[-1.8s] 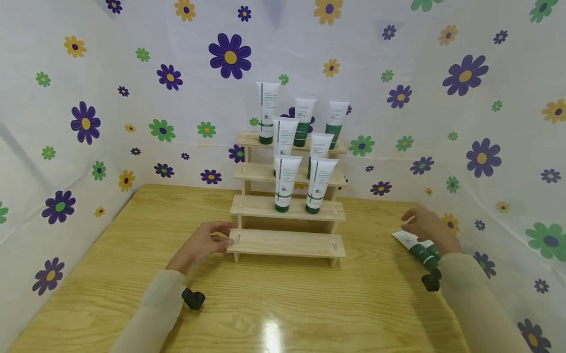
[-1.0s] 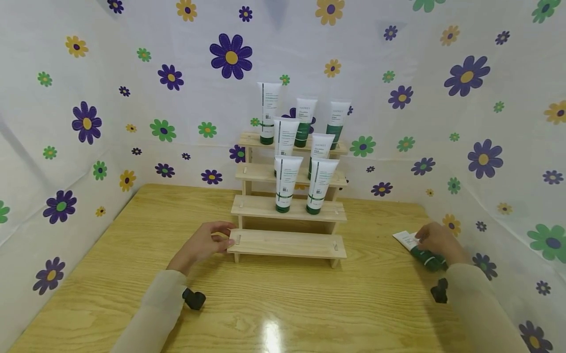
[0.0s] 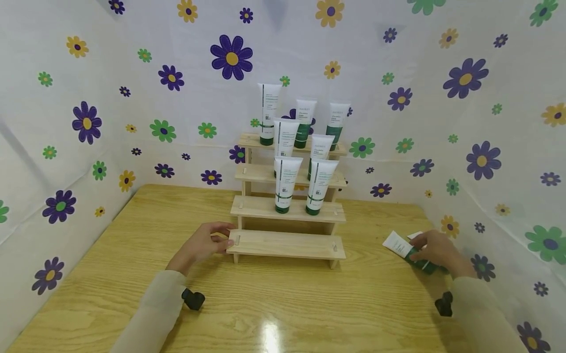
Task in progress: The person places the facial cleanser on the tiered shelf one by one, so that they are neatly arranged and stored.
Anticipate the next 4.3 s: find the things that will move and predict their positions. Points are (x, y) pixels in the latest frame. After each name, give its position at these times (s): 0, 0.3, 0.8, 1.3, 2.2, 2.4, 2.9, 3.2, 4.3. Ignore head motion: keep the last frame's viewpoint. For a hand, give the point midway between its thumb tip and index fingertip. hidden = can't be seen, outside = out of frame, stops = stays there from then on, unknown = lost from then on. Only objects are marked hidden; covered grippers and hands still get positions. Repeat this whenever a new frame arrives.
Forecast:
short white and green cleanser tube: (408, 251) (399, 239) (385, 220) (364, 215) (329, 221) (322, 222) (305, 227) (297, 228) (282, 229)
right hand: (408, 248) (399, 238) (386, 219) (367, 215) (332, 220) (325, 222) (310, 226) (302, 226) (287, 229)

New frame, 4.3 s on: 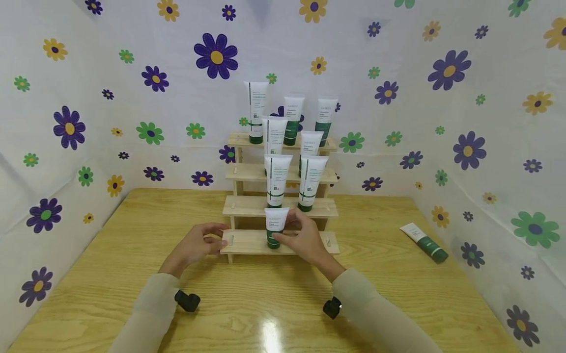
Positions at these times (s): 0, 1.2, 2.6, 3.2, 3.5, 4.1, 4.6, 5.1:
short white and green cleanser tube: (424, 242) (424, 242) hidden (397, 223) (384, 217) (354, 216) (330, 221) (316, 223)
right hand: (280, 227) (354, 214) unknown

